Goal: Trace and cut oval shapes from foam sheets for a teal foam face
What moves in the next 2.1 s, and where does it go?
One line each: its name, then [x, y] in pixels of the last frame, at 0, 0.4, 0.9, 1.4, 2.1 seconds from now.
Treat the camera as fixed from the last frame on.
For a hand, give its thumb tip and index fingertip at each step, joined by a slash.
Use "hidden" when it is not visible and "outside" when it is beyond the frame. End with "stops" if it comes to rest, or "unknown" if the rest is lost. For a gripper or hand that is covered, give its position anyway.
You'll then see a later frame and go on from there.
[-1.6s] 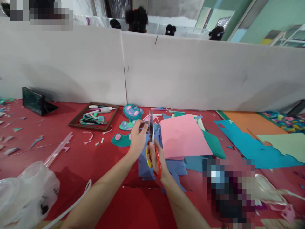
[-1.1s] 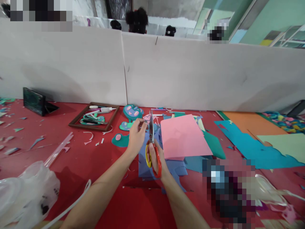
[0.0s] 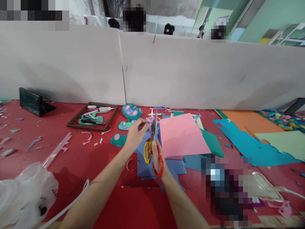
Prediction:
left hand: [147, 125]/[147, 128] [147, 125]/[147, 127] [146, 123]/[145, 124] [141, 120]/[141, 121] [142, 120]/[143, 119]

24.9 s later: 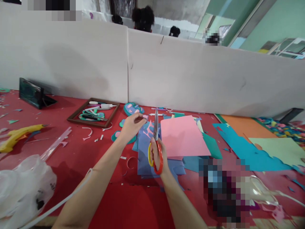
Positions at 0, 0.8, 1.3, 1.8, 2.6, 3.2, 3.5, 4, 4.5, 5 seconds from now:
scissors with red and yellow handles: [156, 139] [155, 137] [156, 137] [156, 138] [156, 138] [155, 138] [155, 138] [155, 138] [165, 137] [164, 137]
small pink foam piece: [145, 117] [151, 120] [149, 118] [148, 118] [148, 118] [149, 118] [149, 117] [147, 117] [149, 139] [149, 138]
left hand: [146, 120]/[145, 120] [149, 122]/[149, 122] [146, 120]/[146, 120] [146, 120]/[145, 119] [145, 121]/[146, 116] [146, 121]/[145, 118] [146, 121]/[143, 118] [147, 121]/[145, 121] [152, 139]/[151, 140] [151, 140]/[152, 141]
right hand: [152, 138]/[153, 147] [151, 140]/[148, 141] [148, 141]/[149, 142] [150, 140]/[150, 142] [149, 139]/[149, 141] [149, 139]/[149, 141] [148, 140]/[148, 141] [149, 139]/[149, 142] [153, 138]/[153, 137] [151, 140]/[154, 137]

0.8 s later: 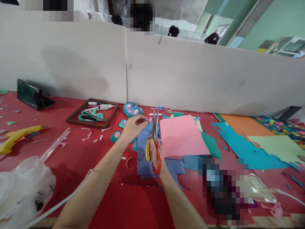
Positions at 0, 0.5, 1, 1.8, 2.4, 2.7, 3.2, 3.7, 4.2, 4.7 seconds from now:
scissors with red and yellow handles: [154, 137] [155, 137] [155, 138] [155, 138] [155, 138] [154, 138] [154, 138] [164, 137] [163, 136] [167, 137]
small pink foam piece: [150, 120] [147, 118] [146, 118] [147, 118] [148, 118] [148, 117] [146, 117] [148, 138] [148, 138] [155, 136]
left hand: [148, 122]/[147, 122] [145, 120]/[145, 120] [145, 120]/[144, 119] [144, 121]/[145, 116] [145, 121]/[144, 118] [145, 121]/[142, 118] [145, 121]/[144, 121] [151, 139]/[150, 140] [150, 140]/[151, 141] [152, 135]/[153, 135]
right hand: [150, 139]/[148, 141] [147, 141]/[148, 142] [149, 140]/[149, 142] [148, 139]/[148, 141] [148, 139]/[148, 141] [147, 140]/[147, 141] [148, 139]/[148, 142] [152, 138]/[152, 137] [150, 140]/[153, 137] [155, 138]/[159, 138]

